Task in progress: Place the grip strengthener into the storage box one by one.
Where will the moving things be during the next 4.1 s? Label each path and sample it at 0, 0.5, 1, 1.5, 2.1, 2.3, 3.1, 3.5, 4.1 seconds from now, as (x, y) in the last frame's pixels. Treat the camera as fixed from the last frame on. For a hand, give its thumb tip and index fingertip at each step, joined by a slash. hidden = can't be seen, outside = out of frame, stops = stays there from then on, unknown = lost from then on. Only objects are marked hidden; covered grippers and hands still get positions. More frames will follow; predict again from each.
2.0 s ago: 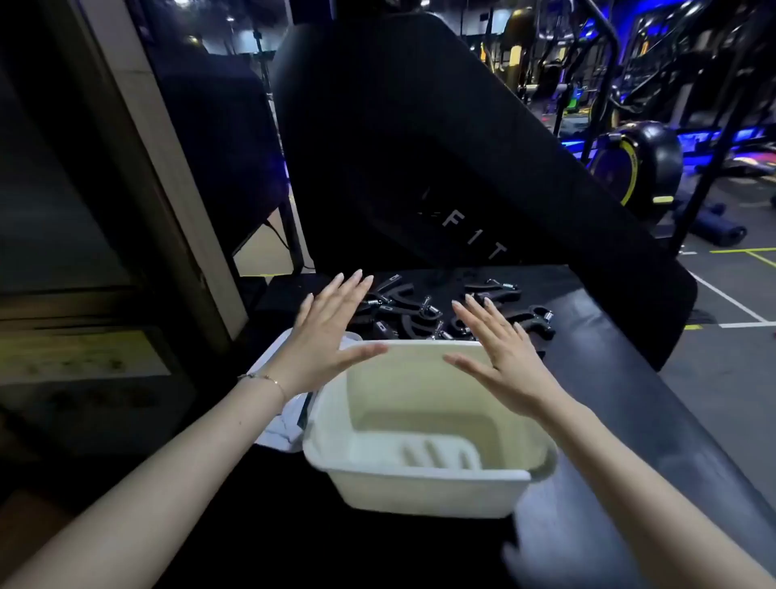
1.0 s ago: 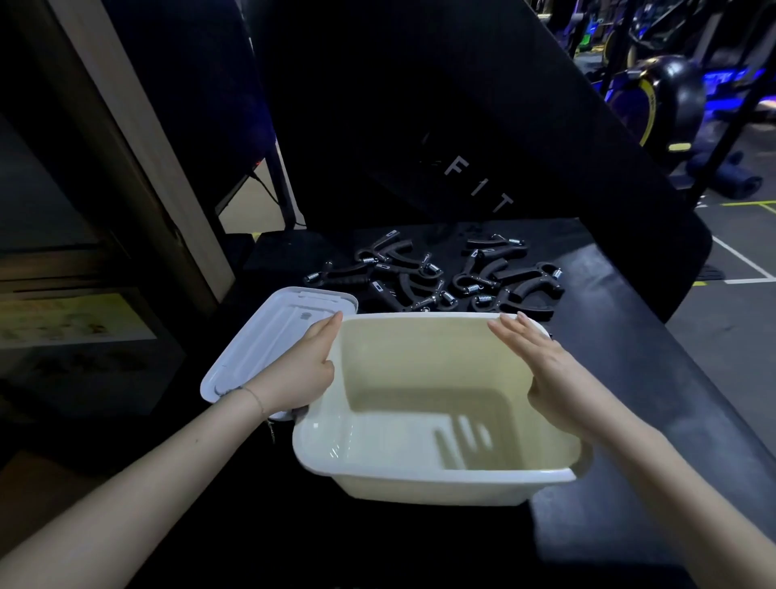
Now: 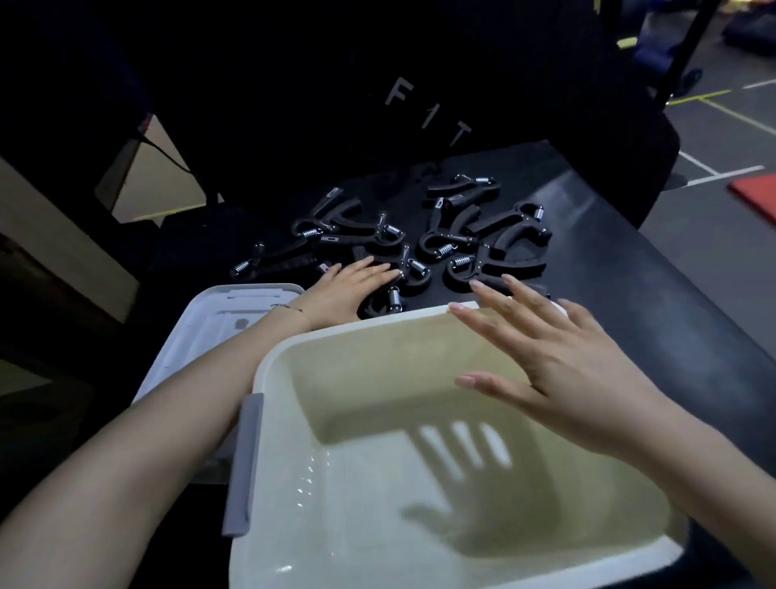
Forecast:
black grip strengthener: (373, 298) (363, 275) hidden (360, 506) (354, 515) (370, 517) (352, 486) (367, 484) (364, 478)
left hand: (385, 321)/(397, 266) (385, 306)/(386, 242) outside/(330, 53) (260, 162)/(410, 240) (319, 214)/(407, 293) (283, 195)/(319, 192) (303, 279)/(283, 237) (316, 281)/(298, 243) (312, 272)/(293, 241)
right hand: (471, 377)/(448, 293) (473, 381)/(450, 293) (442, 395)/(450, 271) (439, 463)/(419, 249) (431, 502)/(393, 282) (436, 511)/(388, 313) (412, 542)/(394, 429) (416, 546)/(399, 444) (409, 582)/(410, 455)

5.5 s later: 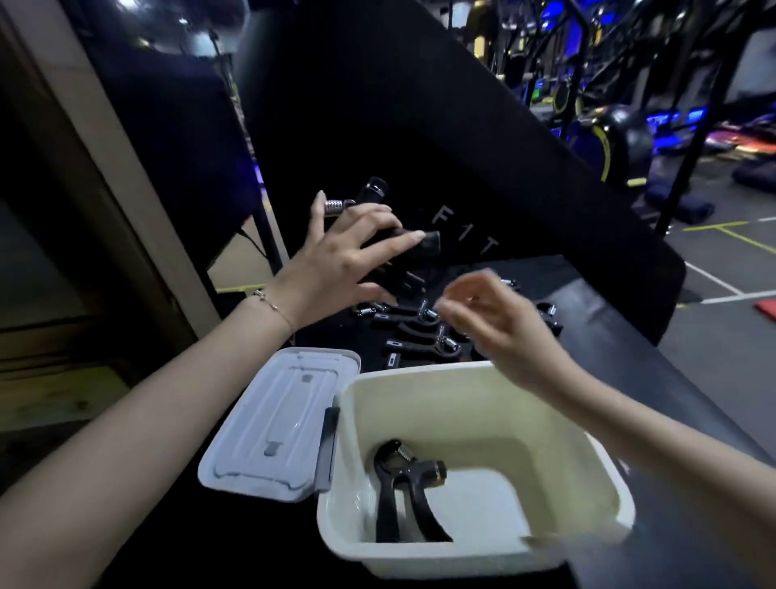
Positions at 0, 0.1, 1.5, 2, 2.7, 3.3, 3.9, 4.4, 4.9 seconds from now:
black grip strengthener: (378, 233) (394, 245) (438, 396) (445, 425) (439, 471) (425, 490) (405, 490) stops
black grip strengthener: (509, 348) (509, 348) (509, 348) (509, 348) (509, 348) (503, 346) (545, 295) (453, 271) (407, 325)
left hand: (383, 294)/(411, 228) (396, 305)/(427, 235) (460, 444)/(466, 315) (467, 481)/(468, 366) (458, 534)/(468, 427) (445, 546)/(453, 448) (479, 466)/(462, 388) (428, 244)/(455, 247) (380, 274)/(394, 288)
right hand: (439, 310)/(439, 302) (460, 271)/(452, 249) (447, 428)/(440, 397) (487, 384)/(479, 388) (516, 369)/(515, 339) (513, 371)/(527, 362) (539, 318)/(563, 303) (446, 317)/(485, 264) (434, 398)/(451, 304)

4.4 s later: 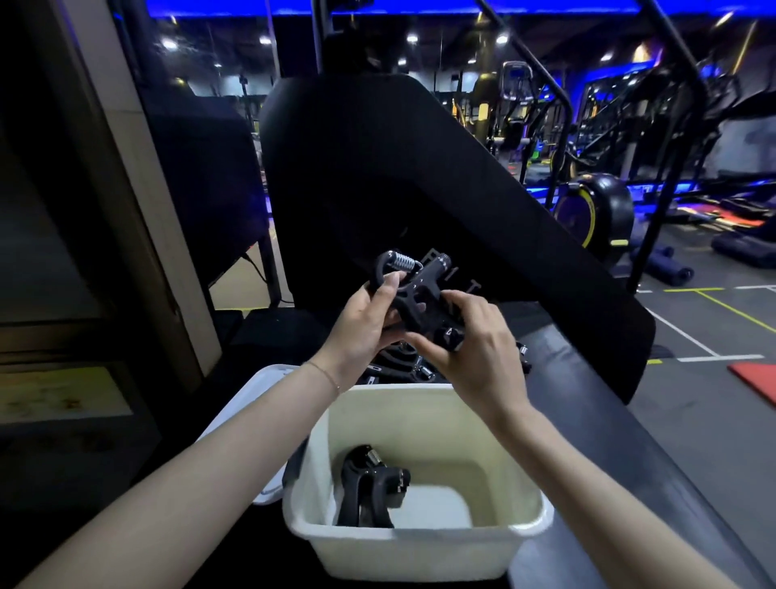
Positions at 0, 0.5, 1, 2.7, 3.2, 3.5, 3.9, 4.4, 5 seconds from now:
black grip strengthener: (415, 298) (376, 339) (378, 361) (362, 479) (362, 485) (361, 482) (359, 477) (368, 494) (368, 494)
black grip strengthener: (378, 383) (378, 383) (378, 383) (378, 383) (371, 364) (366, 351) (358, 332) (376, 293) (396, 322)
left hand: (397, 274)/(419, 279) (358, 296)/(370, 310) (375, 321)/(390, 337) unknown
right hand: (408, 335)/(444, 295) (392, 403)/(414, 325) (396, 430)/(400, 326) (373, 544)/(377, 442) (379, 548)/(382, 447) (383, 539)/(382, 441) (381, 517)/(382, 422) (413, 341)/(410, 270) (413, 354)/(408, 338)

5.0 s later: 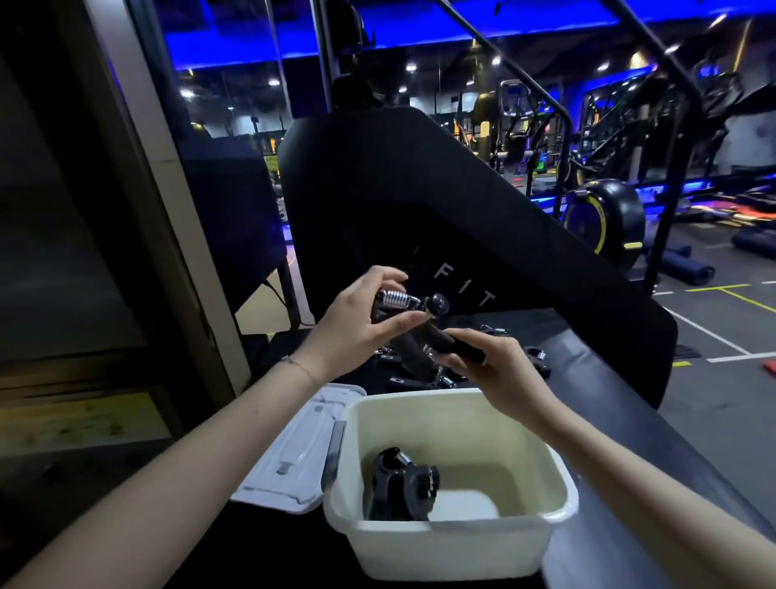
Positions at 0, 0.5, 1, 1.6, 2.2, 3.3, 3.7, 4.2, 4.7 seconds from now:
black grip strengthener: (418, 328) (421, 330) (412, 381) (420, 449) (417, 483) (409, 485) (408, 487) (397, 482) (397, 482)
black grip strengthener: (423, 379) (423, 379) (423, 379) (423, 379) (423, 379) (420, 378) (440, 351) (447, 307) (456, 323)
left hand: (429, 319)/(410, 284) (465, 389)/(449, 274) (453, 436)/(443, 338) (462, 496)/(451, 403) (456, 523)/(445, 439) (440, 516)/(436, 436) (445, 520)/(437, 436) (450, 336)/(420, 306) (481, 358)/(447, 280)
right hand: (435, 357)/(430, 342) (435, 343)/(419, 348) (426, 402)/(406, 407) (482, 350)/(481, 349) (425, 386)/(424, 353) (416, 394)/(425, 375) (439, 370)/(444, 348) (437, 332)/(450, 292) (442, 353)/(453, 290)

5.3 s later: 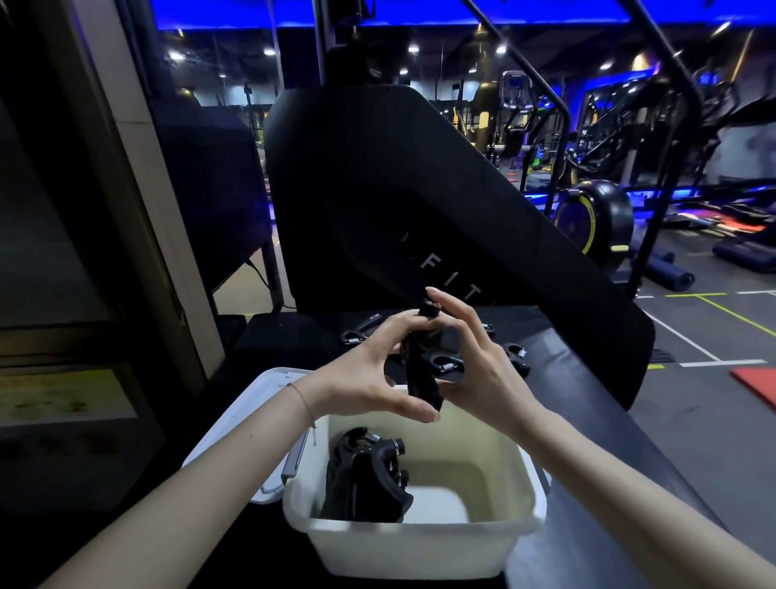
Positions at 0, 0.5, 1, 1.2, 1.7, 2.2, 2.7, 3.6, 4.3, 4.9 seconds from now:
black grip strengthener: (422, 352) (441, 364) (463, 451) (463, 463) (457, 495) (447, 504) (447, 508) (447, 509) (441, 494) (441, 494)
black grip strengthener: (512, 358) (512, 358) (512, 358) (512, 358) (512, 358) (512, 358) (500, 356) (513, 361) (497, 281) (434, 338)
left hand: (437, 414)/(444, 320) (445, 433)/(460, 350) (447, 517)/(484, 447) (446, 528)/(481, 457) (446, 543)/(477, 485) (447, 552)/(470, 494) (449, 559)/(473, 495) (449, 552)/(474, 495) (456, 378)/(462, 363) (427, 321)/(424, 334)
right hand: (418, 376)/(424, 317) (478, 366)/(453, 335) (483, 378)/(475, 345) (477, 373)/(473, 340) (501, 373)/(499, 355) (487, 387)/(495, 365) (477, 370)/(506, 351) (490, 369)/(516, 364) (479, 333)/(497, 289) (434, 418)/(440, 349)

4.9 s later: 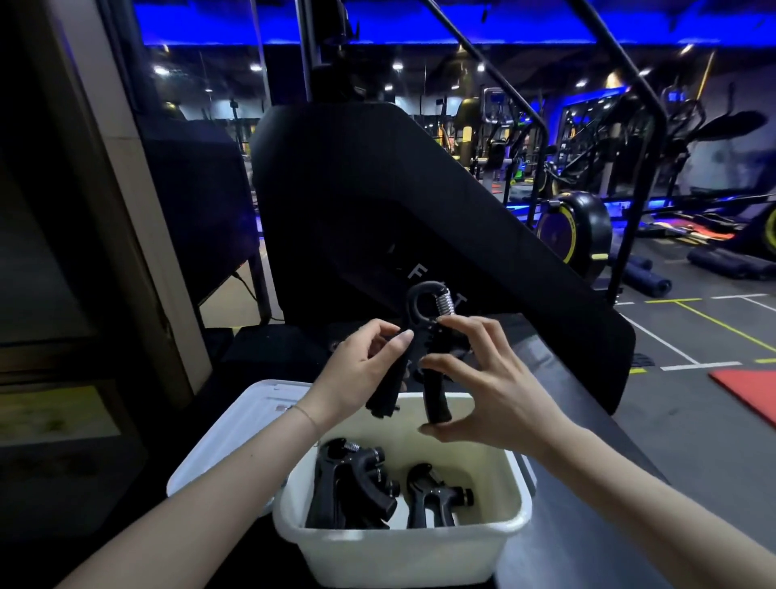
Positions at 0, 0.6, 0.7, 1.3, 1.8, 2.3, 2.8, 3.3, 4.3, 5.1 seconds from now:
black grip strengthener: (349, 483) (349, 483) (349, 483) (354, 499) (350, 496) (351, 495) (348, 495) stops
black grip strengthener: (418, 346) (408, 422) (412, 429) (420, 478) (427, 492) (427, 493) (427, 493) (429, 497) (432, 489) (432, 489)
black grip strengthener: (382, 356) (382, 356) (382, 356) (382, 356) (382, 356) (382, 356) (382, 356) (382, 356) (390, 357) (390, 340)
left hand: (411, 329)/(409, 342) (417, 390)/(395, 419) (420, 403)/(403, 433) (362, 532)/(398, 488) (366, 537)/(383, 508) (372, 534)/(392, 531) (374, 532)/(399, 523) (419, 450)/(423, 424) (406, 376)/(407, 350) (404, 354)/(412, 336)
right hand: (420, 425)/(425, 356) (427, 489)/(429, 377) (434, 500)/(427, 386) (458, 519)/(440, 446) (471, 531)/(446, 469) (461, 525)/(444, 471) (463, 526)/(449, 479) (458, 539)/(439, 473) (412, 441)/(406, 405) (407, 453)/(404, 402)

